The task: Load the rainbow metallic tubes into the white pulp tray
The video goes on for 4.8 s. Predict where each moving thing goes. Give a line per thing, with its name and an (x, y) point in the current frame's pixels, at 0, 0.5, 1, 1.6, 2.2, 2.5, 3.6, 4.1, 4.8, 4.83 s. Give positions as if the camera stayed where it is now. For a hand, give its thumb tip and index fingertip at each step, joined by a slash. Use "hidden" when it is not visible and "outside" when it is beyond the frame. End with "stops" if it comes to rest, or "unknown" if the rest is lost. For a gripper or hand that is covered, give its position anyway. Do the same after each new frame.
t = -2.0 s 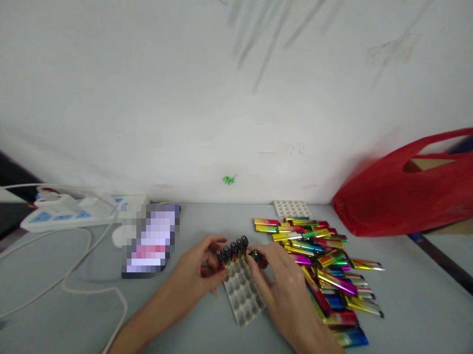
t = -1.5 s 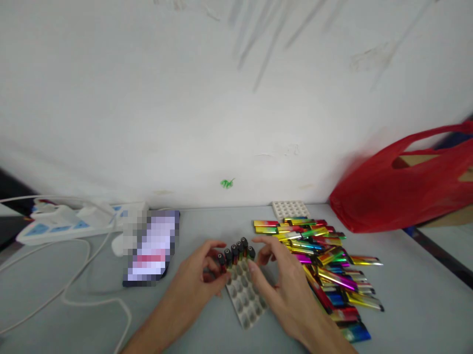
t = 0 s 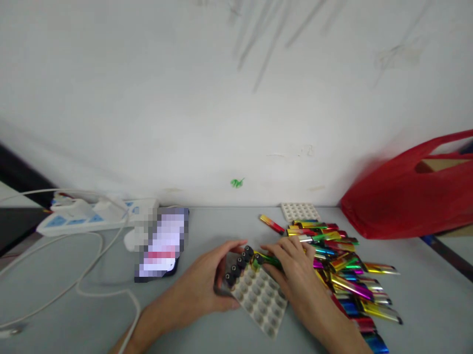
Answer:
white pulp tray: (259, 298) (260, 286) (260, 283) (258, 274) (258, 274) (258, 276) (256, 280) (260, 275) (265, 294) (265, 294)
green-gold metallic tube: (255, 263) (250, 259) (250, 256) (251, 250) (251, 249) (251, 249) (251, 249) (251, 249) (256, 263) (256, 263)
green-gold metallic tube: (268, 259) (275, 246) (293, 253) (293, 262) (290, 260) (273, 265) (252, 274) (251, 274) (250, 289) (250, 289)
red-gold metallic tube: (273, 224) (273, 224) (273, 224) (273, 224) (273, 224) (273, 224) (273, 224) (270, 223) (266, 244) (265, 244)
left hand: (244, 306)/(247, 245) (243, 311)/(249, 243) (236, 302)/(243, 235) (243, 294)/(245, 239) (244, 296)/(248, 242) (245, 296)/(248, 243) (247, 295)/(250, 245) (244, 296)/(248, 254) (244, 311)/(250, 258) (244, 312)/(250, 259)
right hand: (267, 259)/(260, 250) (272, 250)/(271, 244) (294, 239)/(288, 269) (287, 246)/(296, 281) (288, 239)/(290, 277) (275, 253)/(270, 267) (258, 273)/(251, 269) (271, 246)/(268, 230) (274, 250)/(270, 248) (273, 251)/(269, 248)

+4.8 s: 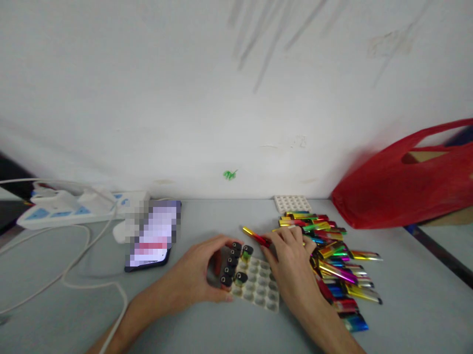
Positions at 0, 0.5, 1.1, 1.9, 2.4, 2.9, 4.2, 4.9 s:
red-gold metallic tube: (256, 236) (276, 238) (287, 244) (283, 248) (262, 257) (249, 258) stops
gold-silver metallic tube: (287, 229) (287, 229) (287, 229) (287, 229) (287, 229) (287, 229) (264, 237) (282, 246)
left hand: (234, 299)/(242, 249) (236, 301)/(241, 255) (238, 302)/(240, 257) (239, 302)/(240, 257) (238, 301)/(235, 264) (237, 301)/(238, 259) (236, 301)/(238, 257) (234, 303)/(235, 263)
right hand: (265, 242)/(261, 240) (282, 225)/(277, 226) (283, 234)/(294, 263) (280, 229)/(286, 264) (262, 250)/(250, 244) (251, 263)/(239, 250) (264, 239)/(262, 239) (278, 224)/(278, 247)

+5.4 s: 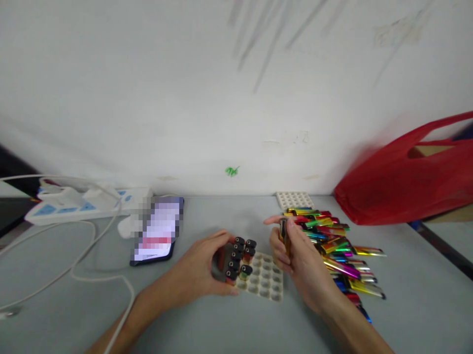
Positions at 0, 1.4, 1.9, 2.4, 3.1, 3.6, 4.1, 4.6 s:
gold-silver metallic tube: (285, 239) (288, 237) (271, 256) (251, 260) stops
right hand: (286, 217)/(268, 227) (283, 226)/(292, 255) (272, 238)/(268, 245) (248, 265)/(248, 261) (255, 263)/(251, 261) (278, 234)/(273, 226) (290, 233)/(277, 220) (278, 229)/(267, 216)

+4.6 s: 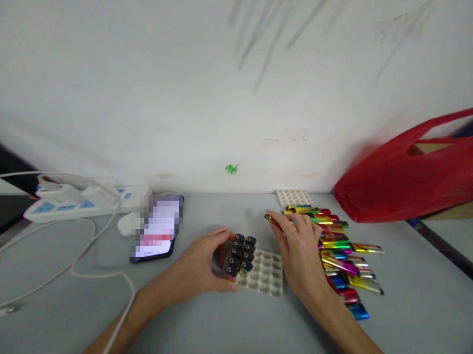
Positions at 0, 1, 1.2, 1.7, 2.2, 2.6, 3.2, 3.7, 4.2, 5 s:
red-gold metallic tube: (275, 222) (294, 233) (296, 235) (292, 236) (285, 237) (271, 260) (249, 283) (248, 277) (244, 278) (241, 281)
blue-gold metallic tube: hidden hidden hidden hidden hidden hidden hidden hidden (303, 229) (285, 224)
left hand: (238, 290)/(239, 253) (239, 290)/(239, 256) (240, 290)/(237, 259) (239, 291)/(239, 256) (238, 291)/(240, 256) (239, 289)/(237, 259) (244, 287)/(235, 262) (246, 285)/(236, 261) (238, 293)/(246, 230) (240, 299)/(248, 231)
right hand: (277, 226)/(267, 213) (293, 212)/(296, 249) (292, 220)/(303, 252) (288, 222)/(299, 255) (286, 217)/(278, 242) (272, 244)/(258, 245) (247, 297)/(237, 284) (246, 290)/(240, 279) (297, 225)/(296, 220) (281, 226)/(284, 222)

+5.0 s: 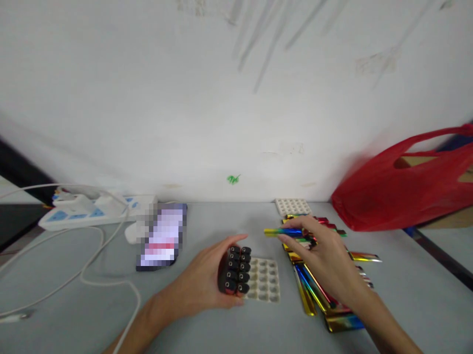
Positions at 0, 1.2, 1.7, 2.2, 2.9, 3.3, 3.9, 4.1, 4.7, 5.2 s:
blue-gold metallic tube: (285, 232) (285, 245) (286, 241) (262, 252) (254, 258) stops
right hand: (280, 234)/(283, 230) (281, 230)/(290, 261) (286, 224)/(281, 248) (261, 241)/(259, 241) (264, 250)/(259, 251) (275, 242)/(275, 235) (265, 252)/(258, 240) (268, 252)/(256, 238) (264, 247)/(257, 242) (263, 249)/(268, 246)

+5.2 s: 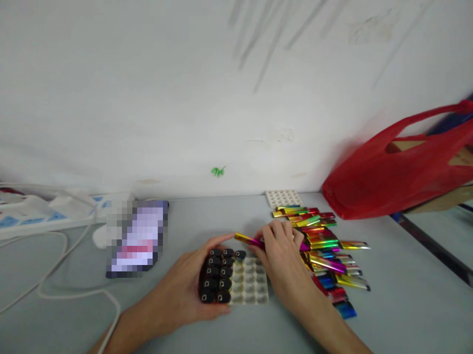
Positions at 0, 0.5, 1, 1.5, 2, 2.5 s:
magenta-gold metallic tube: (251, 241) (263, 233) (276, 241) (275, 241) (275, 243) (264, 241)
right hand: (252, 245)/(257, 241) (262, 226)/(263, 230) (271, 222)/(280, 258) (270, 224)/(280, 259) (268, 230)/(279, 259) (265, 226)/(258, 240)

